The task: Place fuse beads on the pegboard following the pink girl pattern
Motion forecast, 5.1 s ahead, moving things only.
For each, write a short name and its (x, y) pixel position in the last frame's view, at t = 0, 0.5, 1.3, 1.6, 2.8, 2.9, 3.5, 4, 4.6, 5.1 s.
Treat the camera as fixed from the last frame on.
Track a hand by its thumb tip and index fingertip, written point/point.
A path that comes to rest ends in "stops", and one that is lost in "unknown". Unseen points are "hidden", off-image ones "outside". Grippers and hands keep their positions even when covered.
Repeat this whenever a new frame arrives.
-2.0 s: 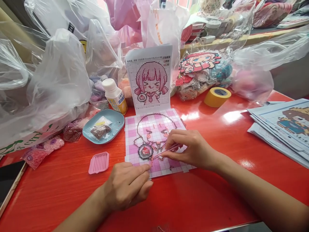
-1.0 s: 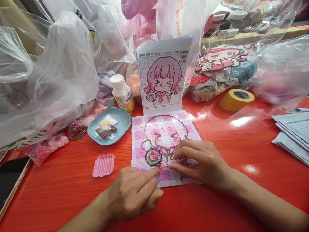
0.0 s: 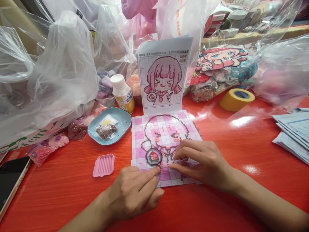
pink tweezers: (174, 162) (180, 162) (194, 164) (194, 164) (179, 157) (176, 158) (176, 158) (176, 159) (176, 160) (174, 162)
right hand: (172, 162)/(178, 162) (178, 165)/(184, 163) (189, 168)/(198, 165) (190, 167)/(198, 165) (174, 159)/(180, 158) (173, 159)/(179, 159) (173, 160)/(179, 159) (173, 160)/(179, 160) (172, 160)/(179, 161) (170, 163)/(178, 163)

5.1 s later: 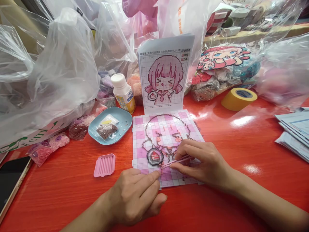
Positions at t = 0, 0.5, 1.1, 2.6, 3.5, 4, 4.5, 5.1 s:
pink tweezers: (176, 162) (175, 162) (175, 162) (175, 162) (202, 161) (197, 165) (195, 161) (175, 164)
right hand: (172, 163)/(179, 163) (171, 162)/(178, 163) (170, 163)/(179, 163) (171, 163)/(177, 162) (197, 168)/(205, 164) (193, 169)/(201, 166) (189, 166)/(197, 163) (170, 164)/(178, 164)

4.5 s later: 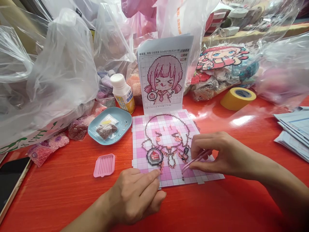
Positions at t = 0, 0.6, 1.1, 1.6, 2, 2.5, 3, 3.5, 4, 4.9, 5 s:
pink tweezers: (195, 161) (174, 163) (174, 163) (187, 162) (195, 164) (194, 165) (192, 163) (176, 162) (175, 163) (192, 164) (194, 165)
right hand: (189, 165)/(197, 162) (170, 164)/(178, 164) (170, 164)/(178, 163) (184, 167)/(190, 163) (192, 170)/(200, 165) (190, 170)/(199, 166) (188, 167)/(195, 164) (172, 163)/(178, 164) (171, 165)/(177, 165) (187, 170)/(193, 166) (190, 172)/(198, 167)

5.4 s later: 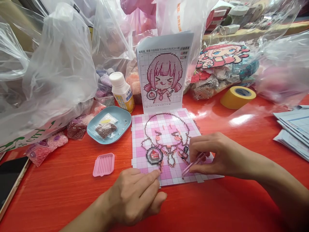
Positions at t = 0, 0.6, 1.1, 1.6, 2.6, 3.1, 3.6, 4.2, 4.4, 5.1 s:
pink tweezers: (194, 164) (194, 165) (193, 163) (179, 160) (174, 163) (174, 163) (174, 164) (176, 158) stops
right hand: (189, 169)/(197, 165) (191, 172)/(198, 166) (189, 168)/(196, 165) (176, 162)/(182, 161) (169, 164)/(177, 164) (169, 165)/(177, 165) (169, 166)/(177, 165) (172, 160)/(179, 159) (172, 160)/(179, 159) (172, 158)/(177, 157)

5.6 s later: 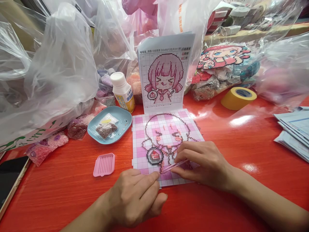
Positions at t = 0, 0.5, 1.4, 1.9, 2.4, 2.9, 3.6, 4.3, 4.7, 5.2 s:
pink tweezers: (175, 166) (175, 161) (175, 160) (174, 159) (176, 157) (183, 148) (183, 148) (182, 150) (178, 157) (179, 155)
small clear bag of brown beads: (107, 126) (107, 126) (107, 126) (107, 126) (107, 126) (107, 126) (101, 123) (104, 120) (104, 120) (106, 118)
left hand: (162, 195)/(160, 189) (162, 193)/(160, 188) (162, 193)/(161, 188) (162, 194)/(160, 189) (159, 193)/(158, 188) (139, 158)/(141, 163) (101, 126)/(96, 118) (109, 129)/(115, 125) (109, 129)/(114, 124) (112, 121)/(114, 125)
right hand: (173, 165)/(179, 164) (172, 162)/(178, 160) (172, 161)/(179, 160) (173, 160)/(177, 158) (174, 158)/(179, 157) (181, 148)/(185, 149) (182, 148)/(184, 149) (179, 150)/(183, 152) (176, 158)/(181, 157) (176, 155)/(181, 155)

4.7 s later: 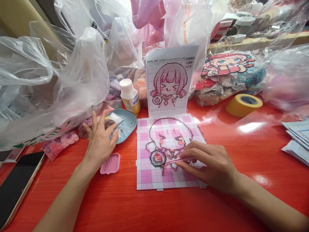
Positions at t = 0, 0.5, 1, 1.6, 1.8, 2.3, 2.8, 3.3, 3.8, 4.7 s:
left hand: (116, 130)/(121, 126) (119, 123)/(121, 126) (121, 120)/(121, 122) (120, 121)/(121, 123) (119, 121)/(121, 123) (145, 152)/(148, 156) (145, 153)/(148, 155) (146, 153)/(150, 156) (147, 154)/(150, 159) (105, 126)/(102, 122)

